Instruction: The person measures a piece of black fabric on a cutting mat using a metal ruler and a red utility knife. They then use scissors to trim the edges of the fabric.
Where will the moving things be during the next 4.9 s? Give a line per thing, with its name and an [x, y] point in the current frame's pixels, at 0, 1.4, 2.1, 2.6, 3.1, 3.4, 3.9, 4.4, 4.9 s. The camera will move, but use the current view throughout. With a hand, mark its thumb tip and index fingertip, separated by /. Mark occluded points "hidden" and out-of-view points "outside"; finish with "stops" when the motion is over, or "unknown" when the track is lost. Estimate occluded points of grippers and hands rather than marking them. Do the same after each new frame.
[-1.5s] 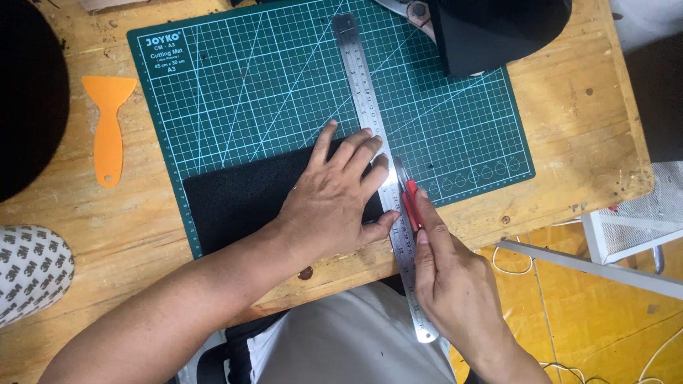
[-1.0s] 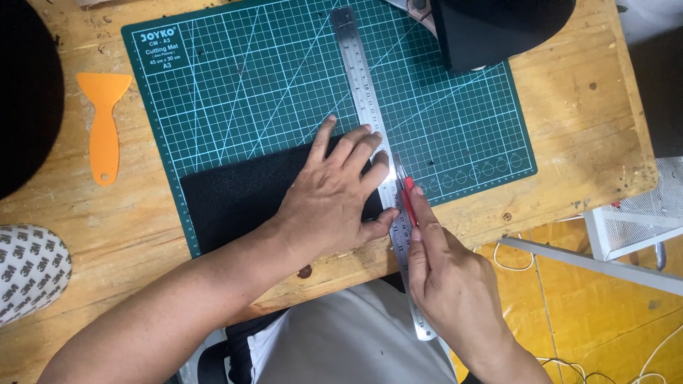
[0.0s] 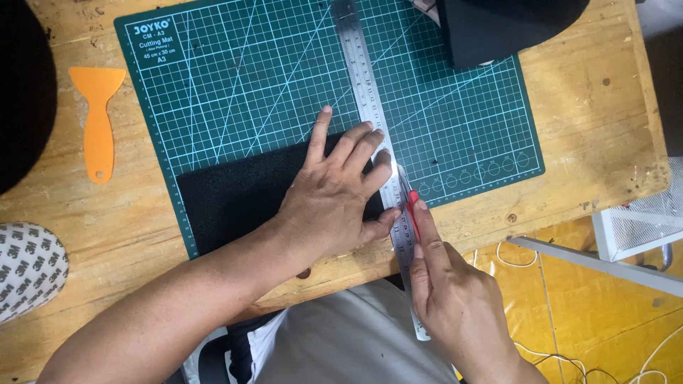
red utility knife: [413, 214] [428, 260] [417, 204] [413, 199] [414, 208] [416, 227] [423, 251] [425, 257] [452, 254]
right hand: [416, 253]/[418, 206] [433, 301]/[435, 256] [423, 242]/[428, 193] [417, 237]/[422, 185] [419, 245]/[419, 195] [421, 265]/[422, 218] [425, 293]/[431, 243] [431, 299]/[433, 253] [465, 300]/[466, 248]

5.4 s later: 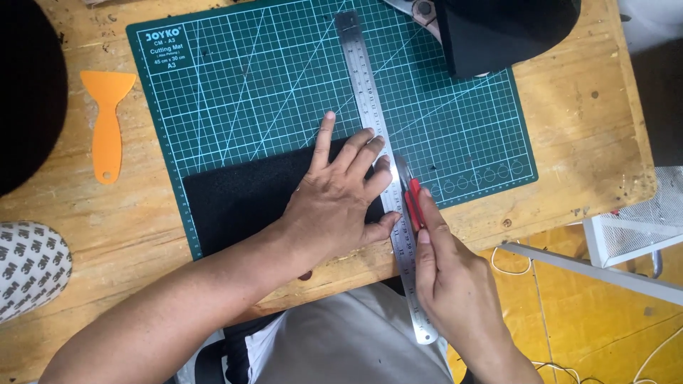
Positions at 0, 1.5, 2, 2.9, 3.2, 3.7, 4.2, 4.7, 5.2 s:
red utility knife: [414, 204] [419, 201] [413, 196] [417, 225] [425, 203] [409, 191] [409, 202] [418, 219] [414, 197]
right hand: [420, 240]/[424, 192] [428, 239]/[427, 186] [420, 231]/[418, 181] [422, 265]/[421, 215] [433, 247]/[434, 194] [416, 228]/[418, 177] [415, 240]/[414, 187] [425, 260]/[423, 209] [424, 234]/[421, 181]

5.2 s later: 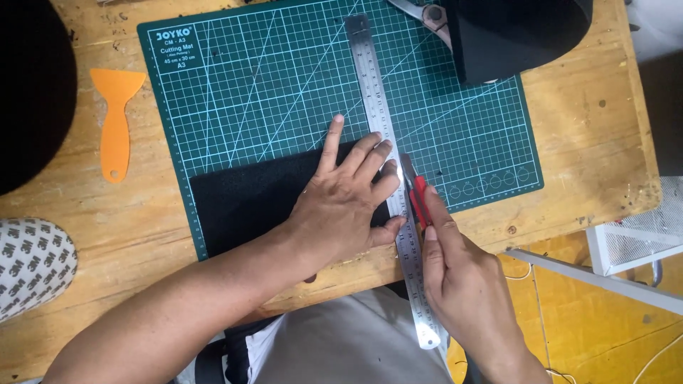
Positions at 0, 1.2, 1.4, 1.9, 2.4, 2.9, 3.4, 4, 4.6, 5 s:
red utility knife: [420, 202] [418, 203] [418, 206] [423, 227] [421, 199] [417, 202] [425, 220] [417, 200] [425, 233] [528, 202]
right hand: [429, 239]/[427, 186] [425, 239]/[424, 188] [424, 242]/[424, 191] [430, 268]/[429, 218] [430, 236]/[431, 186] [425, 239]/[423, 186] [437, 262]/[432, 211] [426, 236]/[425, 186] [433, 276]/[432, 226] [531, 244]/[544, 197]

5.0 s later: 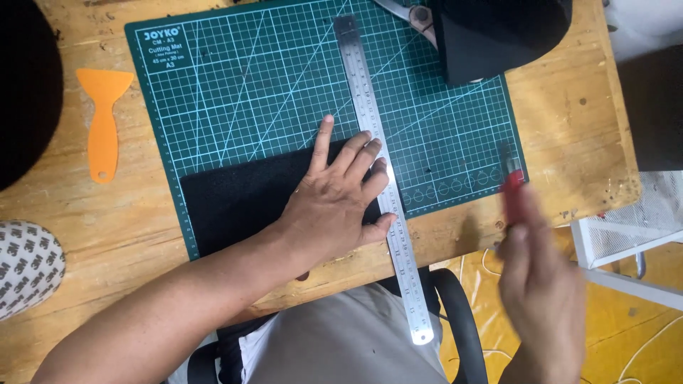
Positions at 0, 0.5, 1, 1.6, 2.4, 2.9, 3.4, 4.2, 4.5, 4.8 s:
red utility knife: [514, 196] [534, 115] [544, 127] stops
metal ruler: [385, 181] [375, 181] [374, 187] [373, 184] [412, 94] [403, 99] stops
flat black fabric piece: [271, 195] [271, 195] [271, 195] [271, 195] [305, 205] [252, 194] [247, 195] [250, 215] [245, 217] [240, 219]
left hand: [396, 217]/[379, 176] [378, 212]/[367, 178] [380, 193]/[362, 165] [375, 177]/[345, 132] [351, 153]/[342, 143] [258, 125]/[253, 116] [257, 139]/[249, 117] [289, 171]/[282, 166] [285, 173]/[276, 171] [277, 176]/[271, 173]
right hand: [518, 237]/[529, 191] [525, 138]/[558, 94] [401, 196]/[408, 172] [373, 258]/[397, 207] [468, 144]/[464, 116] [349, 151]/[337, 147] [332, 168]/[318, 167] [337, 125]/[323, 116] [368, 76]/[388, 42] [406, 67]/[427, 38]

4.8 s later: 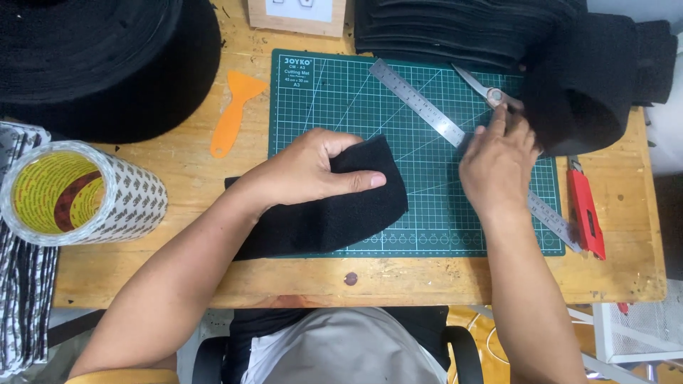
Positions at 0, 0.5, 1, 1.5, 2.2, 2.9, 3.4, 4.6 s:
flat black fabric piece: [326, 213] [323, 212] [324, 211] [314, 209] [310, 206] [310, 194] [306, 190] [304, 189]
scissors with pale pink handles: [496, 98] [493, 103] [488, 109] [492, 160] [441, 246] [405, 238] [403, 219] [400, 213]
left hand: [383, 182]/[374, 180] [381, 179]/[372, 179] [375, 178]/[372, 175] [361, 182]/[368, 174] [347, 176]/[355, 172] [348, 153]/[352, 152] [344, 148]/[352, 147] [346, 148]/[348, 147]
right hand: [482, 131]/[501, 114] [483, 141]/[506, 115] [495, 127]/[500, 103] [478, 188]/[467, 145] [454, 307]/[432, 240] [420, 290]/[385, 228] [412, 271]/[382, 212] [404, 260]/[384, 211]

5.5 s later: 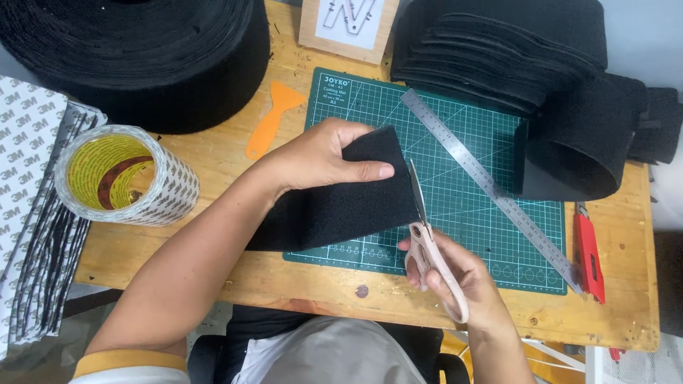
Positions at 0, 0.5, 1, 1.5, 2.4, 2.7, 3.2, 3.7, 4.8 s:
right hand: [425, 274]/[411, 227] [425, 276]/[413, 228] [425, 276]/[410, 230] [424, 279]/[410, 232] [423, 279]/[411, 232] [424, 280]/[407, 237] [424, 278]/[412, 232] [422, 280]/[412, 234] [424, 285]/[407, 241]

